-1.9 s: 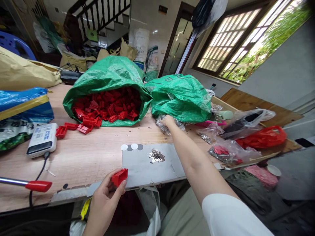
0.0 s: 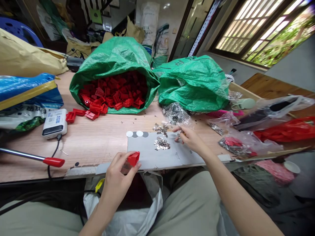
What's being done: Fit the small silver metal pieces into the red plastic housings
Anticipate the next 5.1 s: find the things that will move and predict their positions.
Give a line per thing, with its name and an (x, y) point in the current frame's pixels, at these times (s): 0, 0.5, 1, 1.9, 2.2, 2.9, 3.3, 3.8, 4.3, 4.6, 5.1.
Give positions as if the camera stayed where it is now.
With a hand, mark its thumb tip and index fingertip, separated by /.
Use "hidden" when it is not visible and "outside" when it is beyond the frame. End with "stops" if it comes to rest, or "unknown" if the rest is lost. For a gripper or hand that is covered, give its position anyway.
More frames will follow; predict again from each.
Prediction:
red plastic housing: (133, 159) (135, 154) (130, 156) (131, 160) (130, 159) (138, 175) (131, 158) stops
small yellow-handled screwdriver: (178, 136) (186, 137) (182, 147) (146, 152) (149, 155) (149, 164) (163, 150) (158, 147) (147, 151) stops
left hand: (138, 162)/(137, 153) (137, 158)/(133, 146) (134, 160)/(127, 153) (137, 165)/(131, 156) (134, 164)/(126, 156) (143, 183)/(137, 172) (136, 161)/(130, 154) (137, 162)/(131, 155) stops
right hand: (178, 134)/(173, 133) (180, 138)/(177, 137) (168, 146)/(169, 145) (132, 156)/(135, 154) (134, 158)/(138, 165) (140, 170)/(140, 174) (157, 149)/(154, 147) (149, 147)/(152, 152) (138, 152)/(143, 158) (137, 151)/(142, 158) (139, 154)/(141, 159)

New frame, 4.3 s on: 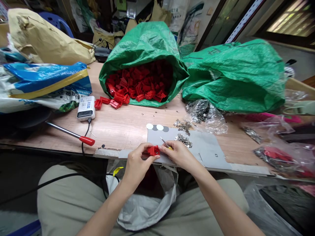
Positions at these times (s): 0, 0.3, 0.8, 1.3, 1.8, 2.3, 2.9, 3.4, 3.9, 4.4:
small yellow-handled screwdriver: (168, 146) (167, 145) (167, 147) (168, 147) (168, 146) (167, 148) (166, 147) (168, 153) (166, 152) (165, 152)
right hand: (159, 146)/(163, 153) (158, 145)/(162, 153) (160, 148)/(161, 154) (161, 149)/(163, 154) (165, 147)/(164, 147) (160, 148)/(162, 154) (160, 147)/(161, 151) (165, 151)/(163, 156) stops

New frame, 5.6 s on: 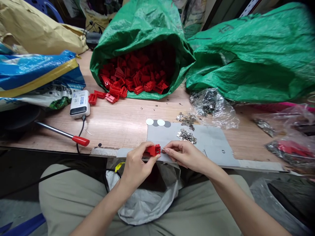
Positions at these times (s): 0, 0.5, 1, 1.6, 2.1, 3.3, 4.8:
red plastic housing: (154, 150) (155, 150) (155, 150) (151, 151) (145, 159) hidden hidden
red plastic housing: hidden hidden hidden hidden hidden (127, 109) (158, 147)
small yellow-handled screwdriver: (166, 151) (166, 151) (170, 152) (172, 156) (159, 172) (141, 115) (172, 147)
left hand: (158, 154)/(156, 147) (159, 154)/(157, 147) (159, 155)/(158, 148) (151, 147)/(147, 146) (148, 148)/(150, 165) (132, 149)/(127, 137) (154, 150)/(161, 143)
right hand: (164, 149)/(164, 155) (163, 149)/(163, 156) (164, 149)/(163, 156) (169, 155)/(164, 149) (162, 171)/(147, 160) (131, 113)/(133, 115) (163, 150)/(167, 143)

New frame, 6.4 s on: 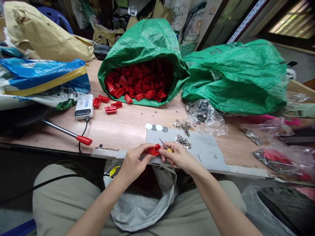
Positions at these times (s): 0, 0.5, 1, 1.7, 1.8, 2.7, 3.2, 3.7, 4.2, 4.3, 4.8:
small yellow-handled screwdriver: (167, 147) (167, 149) (168, 150) (176, 149) (184, 146) (170, 144) (166, 146) (169, 150) stops
right hand: (158, 150)/(162, 154) (157, 147)/(161, 155) (158, 152)/(158, 153) (166, 148)/(164, 146) (175, 144)/(174, 140) (163, 143)/(162, 148) (161, 145)/(163, 152) (167, 150)/(164, 151) (167, 148)/(163, 152) stops

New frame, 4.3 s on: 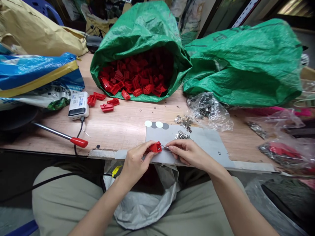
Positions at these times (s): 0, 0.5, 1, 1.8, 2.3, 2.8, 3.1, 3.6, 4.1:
red plastic housing: (156, 147) (156, 148) (155, 148) (156, 147) (156, 149) (157, 149) (156, 147) (146, 151) (143, 156)
small yellow-handled screwdriver: (168, 147) (168, 148) (167, 148) (168, 148) (166, 148) (171, 150) (170, 150) (164, 165) (155, 171)
left hand: (154, 151)/(157, 144) (153, 151)/(157, 144) (154, 151)/(158, 144) (155, 152)/(159, 144) (155, 151)/(160, 144) (156, 152)/(162, 144) (156, 150)/(158, 138) (142, 147)/(144, 154) (143, 151)/(141, 160)
right hand: (168, 147)/(164, 150) (166, 146)/(163, 152) (167, 147)/(163, 151) (167, 148)/(162, 151) (166, 147)/(160, 150) (166, 148)/(160, 154) (167, 148)/(161, 148) (166, 170)/(158, 150) (160, 170)/(145, 156)

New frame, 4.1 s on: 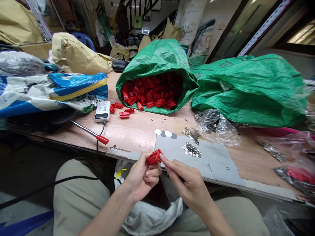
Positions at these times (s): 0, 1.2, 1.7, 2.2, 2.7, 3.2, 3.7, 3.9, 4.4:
red plastic housing: (124, 115) (142, 150) (162, 150) (158, 148) (161, 152) (161, 153) (163, 157) stops
small yellow-handled screwdriver: (165, 168) (151, 145) (196, 137) (196, 135) (176, 153) (176, 150) (176, 154) (176, 154) (176, 157)
left hand: (154, 153)/(152, 161) (145, 156)/(142, 141) (168, 155)/(166, 148) (163, 152)/(158, 143) (167, 155)/(162, 150) (167, 156)/(162, 152) (170, 160)/(164, 155) (169, 160)/(165, 155) (167, 166)/(161, 155)
right hand: (169, 169)/(157, 155) (139, 144)/(144, 150) (194, 140)/(194, 140) (187, 137)/(187, 140) (168, 150)/(169, 154) (167, 147)/(168, 155) (166, 152)/(173, 160) (168, 152)/(170, 161) (170, 157)/(171, 164)

